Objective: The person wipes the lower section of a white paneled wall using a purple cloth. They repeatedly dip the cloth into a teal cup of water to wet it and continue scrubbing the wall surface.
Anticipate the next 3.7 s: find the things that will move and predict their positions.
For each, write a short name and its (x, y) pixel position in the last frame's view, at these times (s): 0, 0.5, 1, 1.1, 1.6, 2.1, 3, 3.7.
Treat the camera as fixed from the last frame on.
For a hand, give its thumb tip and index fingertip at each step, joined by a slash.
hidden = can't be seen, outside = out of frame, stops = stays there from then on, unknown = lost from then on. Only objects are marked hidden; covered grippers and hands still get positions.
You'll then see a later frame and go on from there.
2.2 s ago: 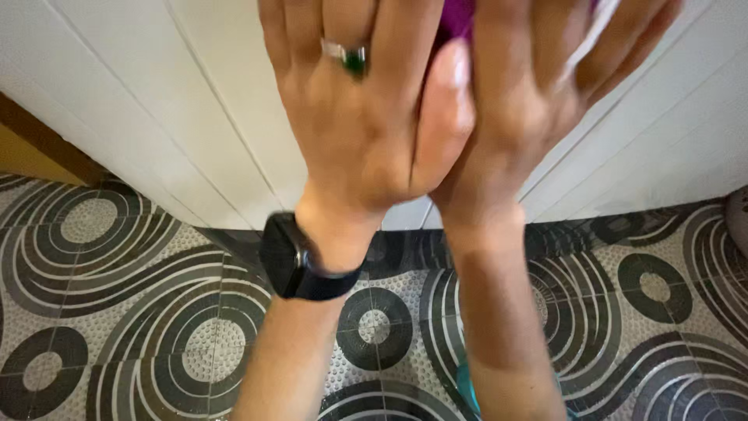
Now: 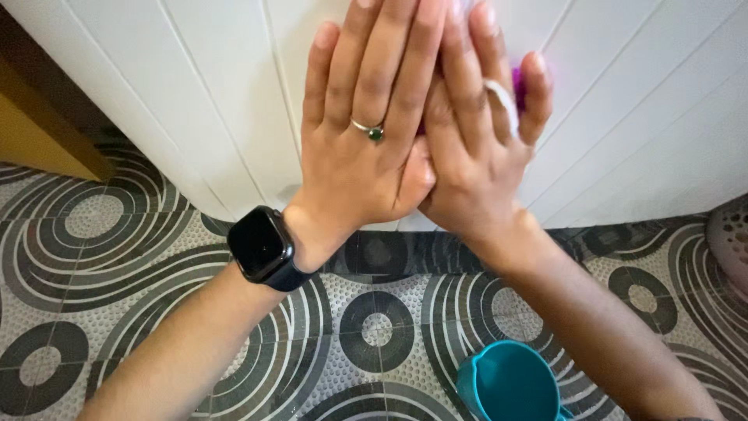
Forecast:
purple cloth: (458, 72) (503, 59) (539, 20) (546, 11) outside (486, 89) outside outside
left hand: (438, 113)/(437, 10) (461, 116)/(481, 14) unknown
right hand: (417, 108)/(436, 32) (442, 106)/(481, 31) (493, 27)/outside (467, 82)/(516, 0) (488, 31)/outside (446, 136)/(466, 75) (503, 8)/outside (519, 8)/outside

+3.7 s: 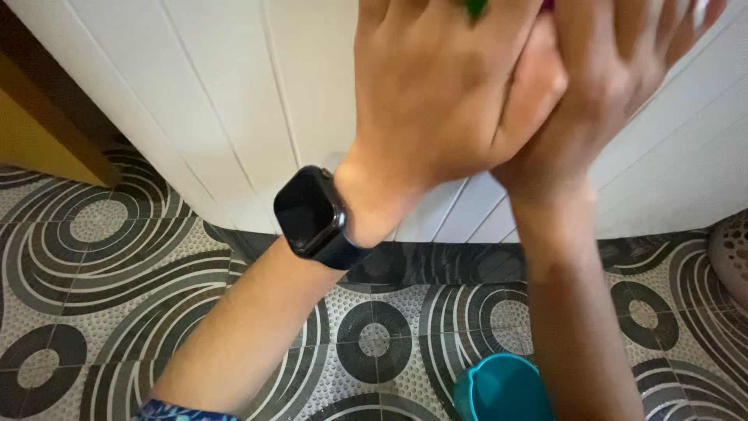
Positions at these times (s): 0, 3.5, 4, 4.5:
purple cloth: (552, 5) (574, 30) (475, 152) (610, 35)
left hand: (524, 69)/outside (480, 121)/(495, 45) (457, 187)/(481, 115) unknown
right hand: (506, 37)/outside (477, 86)/(529, 24) (433, 163)/(465, 125) (513, 80)/(564, 23)

